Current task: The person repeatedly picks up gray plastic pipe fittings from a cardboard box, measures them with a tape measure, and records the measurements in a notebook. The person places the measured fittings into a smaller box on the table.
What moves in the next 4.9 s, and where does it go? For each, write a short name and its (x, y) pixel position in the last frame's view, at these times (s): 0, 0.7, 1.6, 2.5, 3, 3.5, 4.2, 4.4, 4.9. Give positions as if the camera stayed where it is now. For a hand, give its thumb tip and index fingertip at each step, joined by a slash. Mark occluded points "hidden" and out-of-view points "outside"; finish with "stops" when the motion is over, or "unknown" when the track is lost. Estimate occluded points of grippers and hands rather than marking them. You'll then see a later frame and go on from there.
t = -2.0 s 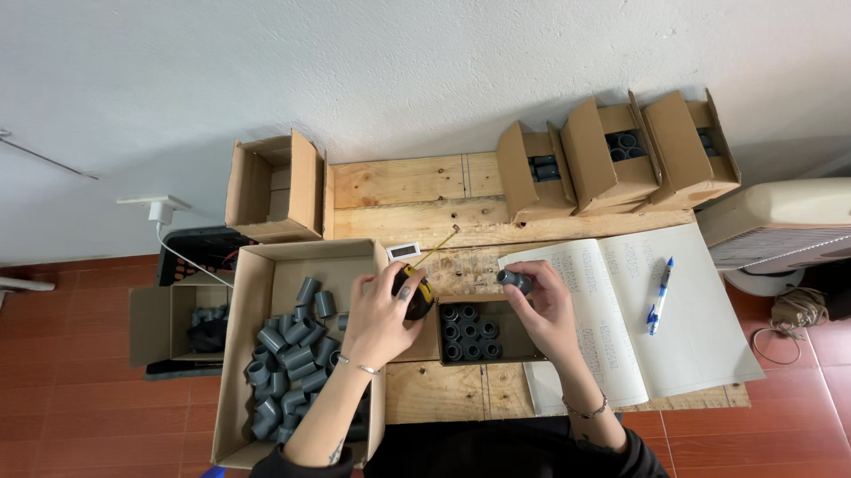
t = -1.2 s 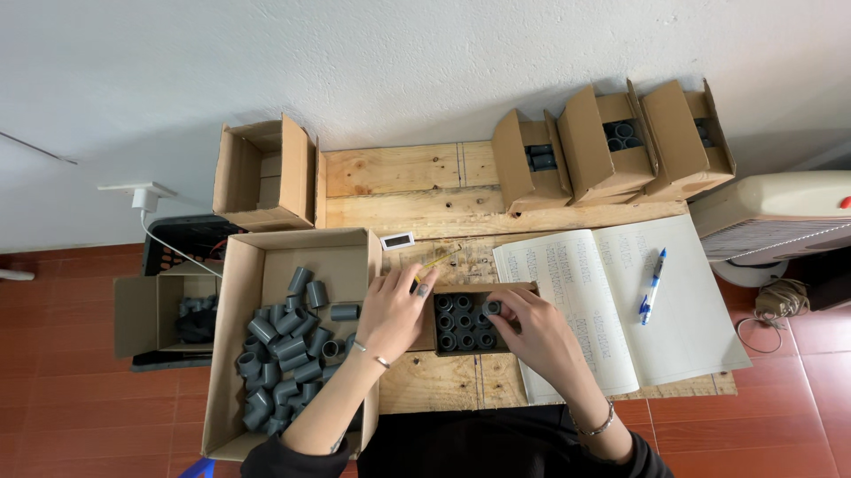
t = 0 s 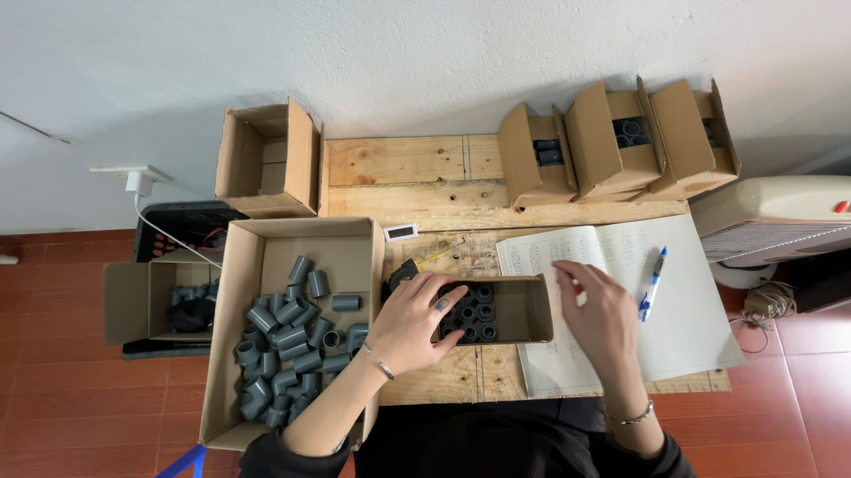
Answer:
blue and white pen: (653, 284) (653, 284) (684, 269) (653, 279) stops
gray plastic pipe fitting: hidden hidden hidden hidden hidden hidden (420, 305) (452, 298) (509, 256)
left hand: (459, 329)/(464, 291) (459, 335)/(467, 291) (467, 332)/(470, 287) (465, 334)/(468, 290) (389, 280)/(398, 257) (353, 372)/(352, 335) (415, 316)/(429, 292) (450, 307)/(464, 286) (416, 279)/(421, 271)
right hand: (563, 274)/(553, 268) (661, 270)/(651, 254) (655, 261)/(649, 262) (679, 287)/(663, 260) (647, 273)/(636, 255) (565, 268)/(546, 259) (469, 301)/(449, 281) (461, 296)/(448, 272) (503, 272)/(517, 241)

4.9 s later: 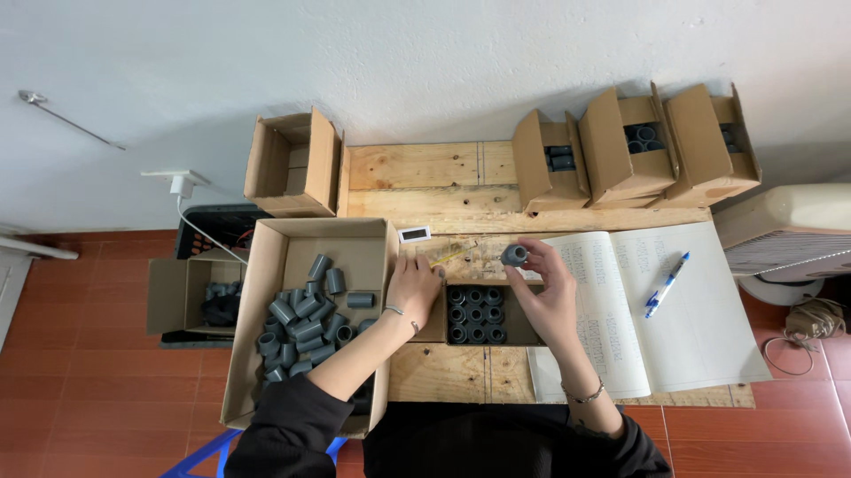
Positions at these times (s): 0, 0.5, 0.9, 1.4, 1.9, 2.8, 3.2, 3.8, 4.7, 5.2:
black and yellow tape measure: (423, 276) (462, 299) (468, 317) (465, 317) (465, 317) (472, 318) stops
left hand: (427, 278)/(433, 271) (469, 336)/(470, 270) (471, 346)/(483, 295) (469, 346)/(483, 294) (469, 346)/(482, 295) (476, 347)/(486, 290) stops
right hand: (508, 271)/(522, 241) (512, 268)/(526, 247) (518, 267)/(526, 247) (517, 268)/(526, 249) (517, 267)/(526, 248) (517, 270)/(527, 245) (518, 270)/(527, 245) (521, 269)/(527, 250) (539, 263)/(537, 269) (540, 264)/(532, 267)

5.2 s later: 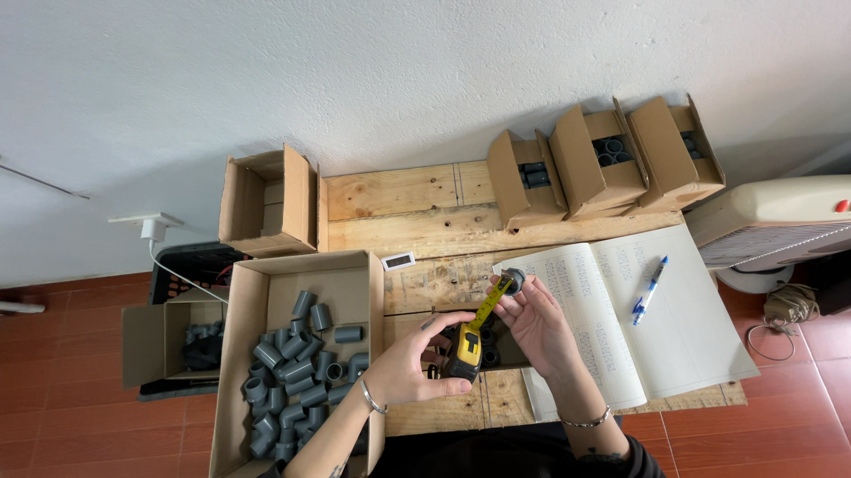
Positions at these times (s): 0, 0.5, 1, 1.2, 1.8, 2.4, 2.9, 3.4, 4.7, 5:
black and yellow tape measure: (464, 355) (464, 352) (466, 351) (466, 352) (467, 352) (466, 352) (468, 354) (468, 352) (468, 351) (450, 330)
left hand: (470, 387)/(476, 319) (471, 385)/(476, 318) (472, 385)/(476, 318) (473, 385)/(477, 318) (473, 386)/(477, 319) (473, 386)/(475, 317) (474, 387)/(480, 321) (473, 383)/(477, 319) (475, 385)/(478, 318) (460, 360)/(453, 293)
right hand: (526, 284)/(518, 288) (523, 289)/(534, 279) (505, 298)/(519, 273) (506, 298)/(520, 275) (507, 300)/(519, 276) (511, 295)/(519, 270) (509, 295)/(517, 265) (509, 294)/(516, 271) stops

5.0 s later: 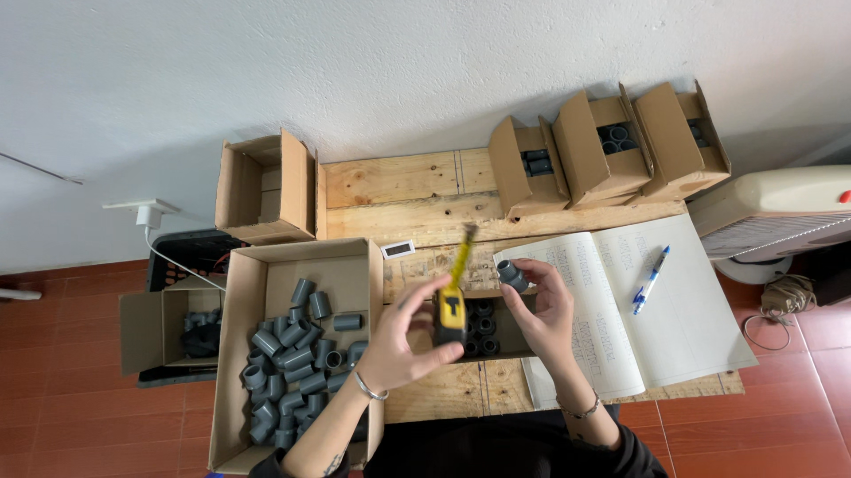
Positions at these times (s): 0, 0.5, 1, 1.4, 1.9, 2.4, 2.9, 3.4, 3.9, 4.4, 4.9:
black and yellow tape measure: (449, 320) (413, 304) stops
blue and white pen: (650, 280) (650, 280) (650, 280) (650, 280) (650, 280) (650, 280) (650, 280) (687, 274) (686, 272) (691, 289) (656, 289)
gray plastic pipe fitting: (512, 275) (506, 288) (498, 301) (497, 328) (510, 338) (512, 345) stops
left hand: (459, 350)/(452, 282) (432, 319)/(412, 277) (417, 331)/(423, 291) (414, 329)/(422, 282) (429, 309)/(437, 284) (444, 313)/(451, 292) (471, 350)/(467, 299) (476, 356)/(468, 291) (476, 349)/(470, 292) (476, 350)/(470, 293) (449, 315)/(452, 277)
right hand: (504, 287)/(516, 266) (498, 297)/(497, 279) (496, 309)/(492, 289) (505, 330)/(494, 319) (509, 345)/(506, 336) (506, 332)/(504, 330) (660, 263)/(670, 244) (672, 263)/(672, 255) (652, 271)/(648, 280) (670, 269)/(668, 260) (691, 292)/(669, 265)

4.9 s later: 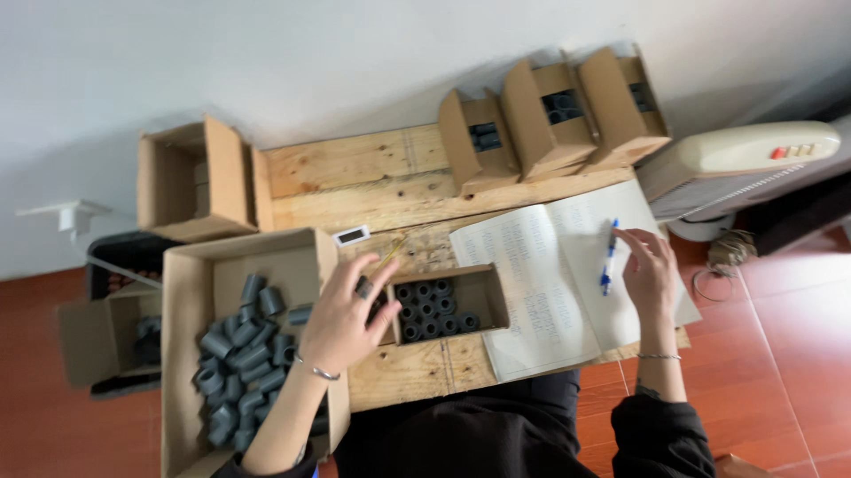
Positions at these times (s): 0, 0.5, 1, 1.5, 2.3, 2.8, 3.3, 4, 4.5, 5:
black and yellow tape measure: (376, 287) (376, 287) (376, 287) (372, 280) (362, 265) (411, 335) stops
gray plastic pipe fitting: hidden hidden (286, 372) (414, 294) (445, 264) (447, 255) stops
left hand: (399, 300)/(399, 262) (302, 372)/(305, 357) (296, 380)/(294, 378) (409, 298)/(406, 282) (376, 284)/(366, 240) (410, 366)/(424, 294) (404, 367)/(420, 292) (405, 367)/(420, 291) (405, 367)/(418, 288) (407, 373)/(419, 288)
right hand: (637, 256)/(616, 232) (579, 239)/(562, 232) (532, 245)/(517, 243) (409, 303)/(405, 280) (436, 278)/(443, 252) (444, 266)/(447, 244) (446, 264)/(445, 243) (446, 264)/(445, 244) (443, 262)/(446, 242) (450, 264)/(451, 238)

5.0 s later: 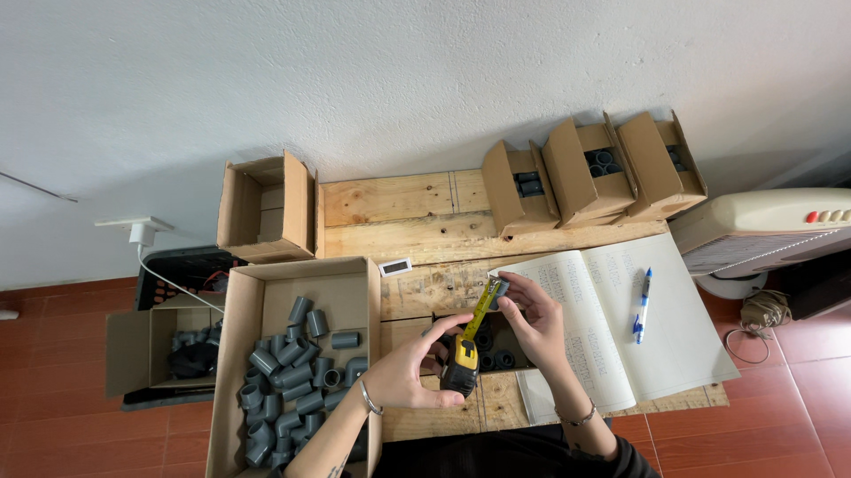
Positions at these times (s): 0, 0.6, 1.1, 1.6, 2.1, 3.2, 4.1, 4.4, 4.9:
right hand: (499, 299)/(500, 275) (500, 300)/(499, 277) (499, 300)/(499, 277) (500, 300)/(509, 282) (510, 280)/(501, 268) (514, 281)/(497, 276) (510, 286)/(514, 274) (499, 293)/(510, 278) (494, 295)/(504, 275)

